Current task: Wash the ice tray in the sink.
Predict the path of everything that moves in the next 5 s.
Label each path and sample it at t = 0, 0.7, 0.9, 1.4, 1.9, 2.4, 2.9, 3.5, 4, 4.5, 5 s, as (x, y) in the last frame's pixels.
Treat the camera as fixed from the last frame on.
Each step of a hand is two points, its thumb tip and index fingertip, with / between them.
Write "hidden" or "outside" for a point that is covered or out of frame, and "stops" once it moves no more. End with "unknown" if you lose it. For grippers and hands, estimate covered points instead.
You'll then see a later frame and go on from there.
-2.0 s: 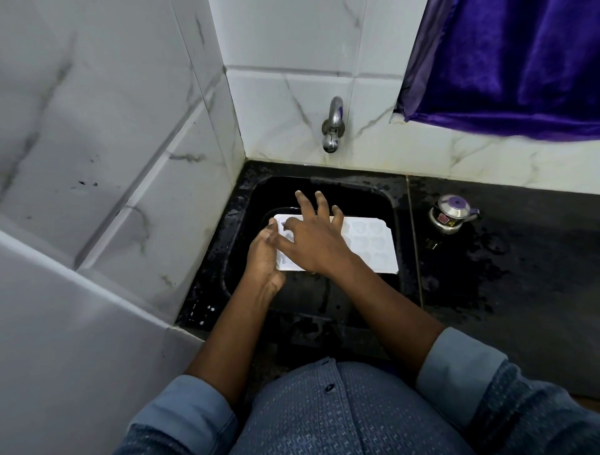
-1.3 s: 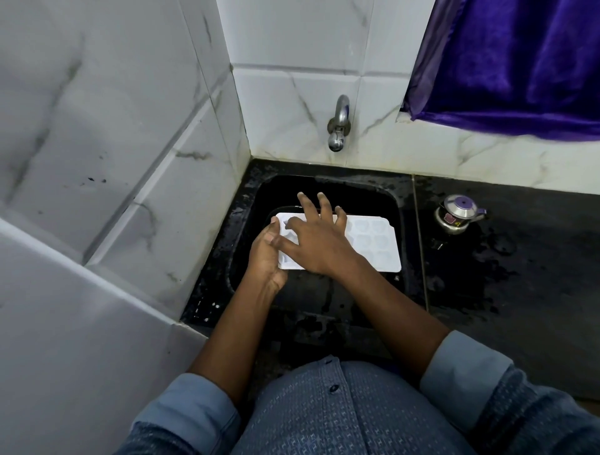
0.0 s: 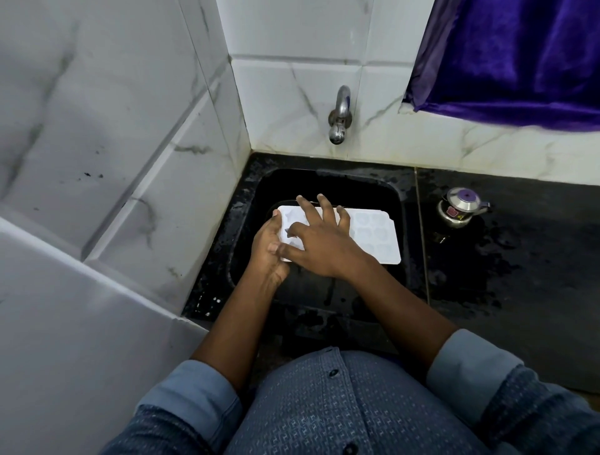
right hand: (273, 244)/(287, 237) (272, 247)/(288, 241) (272, 246)/(285, 238) (273, 247)/(287, 244) (291, 266)/(305, 232) (288, 253)/(300, 236) (286, 250)/(300, 236) (288, 245)/(303, 238) (290, 246)/(304, 238) (312, 239)/(321, 234) (306, 235)/(321, 239)

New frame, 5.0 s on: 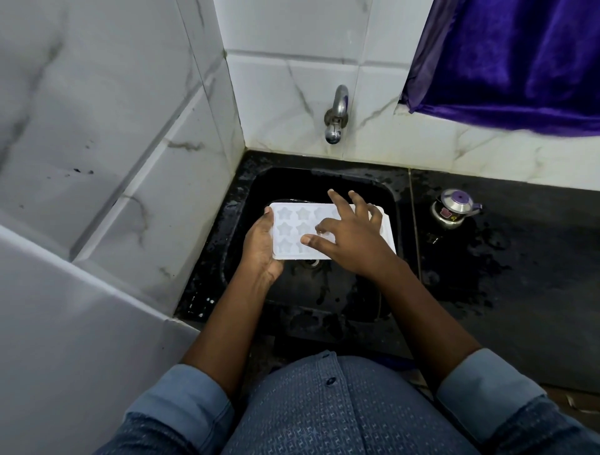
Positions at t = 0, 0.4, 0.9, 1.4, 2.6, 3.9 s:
right hand: (304, 236)/(318, 239) (302, 234)/(317, 245) (305, 226)/(318, 238) (304, 228)/(321, 246) (324, 244)/(334, 232) (326, 233)/(336, 235)

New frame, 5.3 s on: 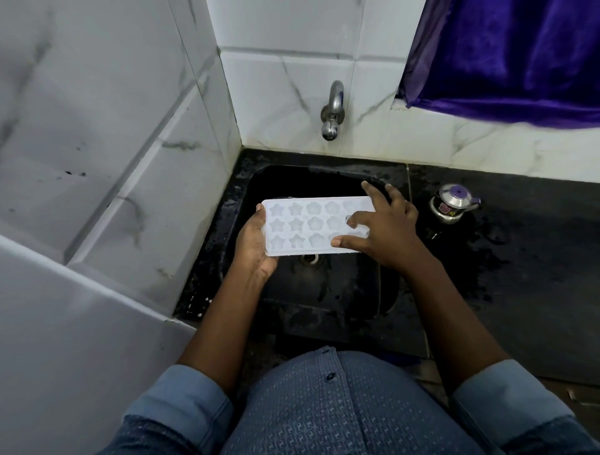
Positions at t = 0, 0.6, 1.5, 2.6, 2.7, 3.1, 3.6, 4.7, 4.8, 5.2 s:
right hand: (332, 241)/(346, 229) (334, 228)/(346, 227) (332, 228)/(346, 227) (335, 230)/(347, 231) (335, 229)/(350, 233) (335, 228)/(349, 232) (346, 236)/(356, 215) (355, 230)/(366, 228) stops

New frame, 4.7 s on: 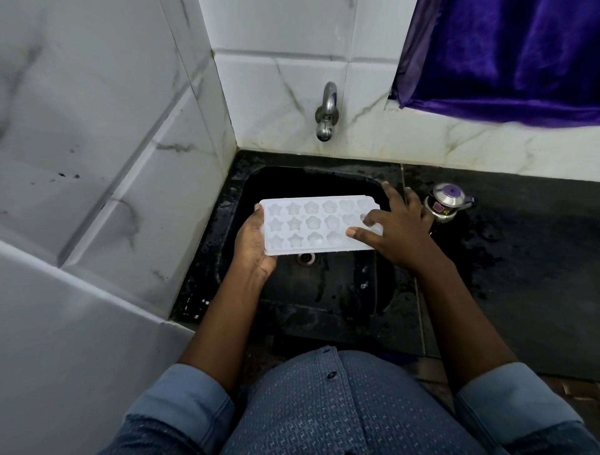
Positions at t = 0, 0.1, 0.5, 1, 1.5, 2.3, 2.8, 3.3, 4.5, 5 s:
right hand: (350, 230)/(360, 227) (350, 230)/(361, 226) (350, 228)/(359, 227) (347, 229)/(360, 227) (347, 230)/(361, 227) (351, 240)/(358, 234) (350, 237)/(358, 232) (350, 237)/(359, 232) (334, 240)/(341, 227) (332, 238)/(342, 231)

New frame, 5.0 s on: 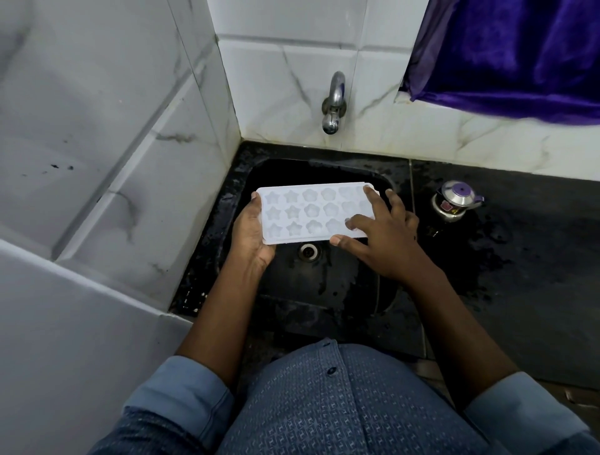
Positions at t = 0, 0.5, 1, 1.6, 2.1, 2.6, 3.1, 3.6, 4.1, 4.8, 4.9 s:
right hand: (334, 237)/(345, 229) (336, 237)/(347, 231) (340, 236)/(349, 230) (328, 242)/(347, 224) (317, 248)/(329, 237) (317, 242)/(328, 239) (314, 244)/(328, 247) (313, 244)/(326, 240) (314, 243)/(327, 237) (297, 250)/(310, 236) (294, 251)/(308, 239)

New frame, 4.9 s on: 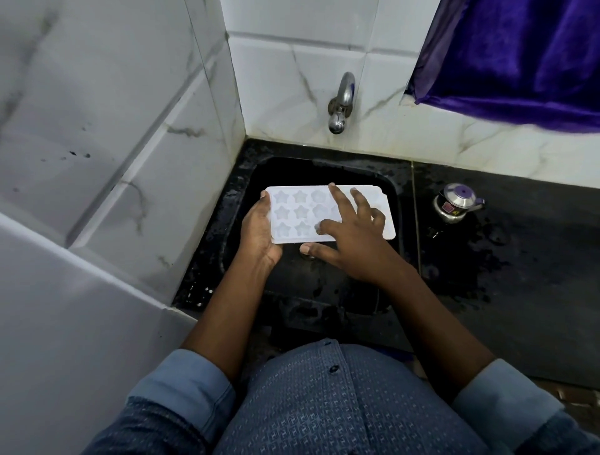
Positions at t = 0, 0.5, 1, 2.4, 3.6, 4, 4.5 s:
right hand: (303, 246)/(316, 235) (302, 243)/(317, 234) (305, 242)/(318, 229) (285, 246)/(300, 237) (290, 243)/(302, 235) (278, 251)/(281, 231) (267, 249)/(281, 235)

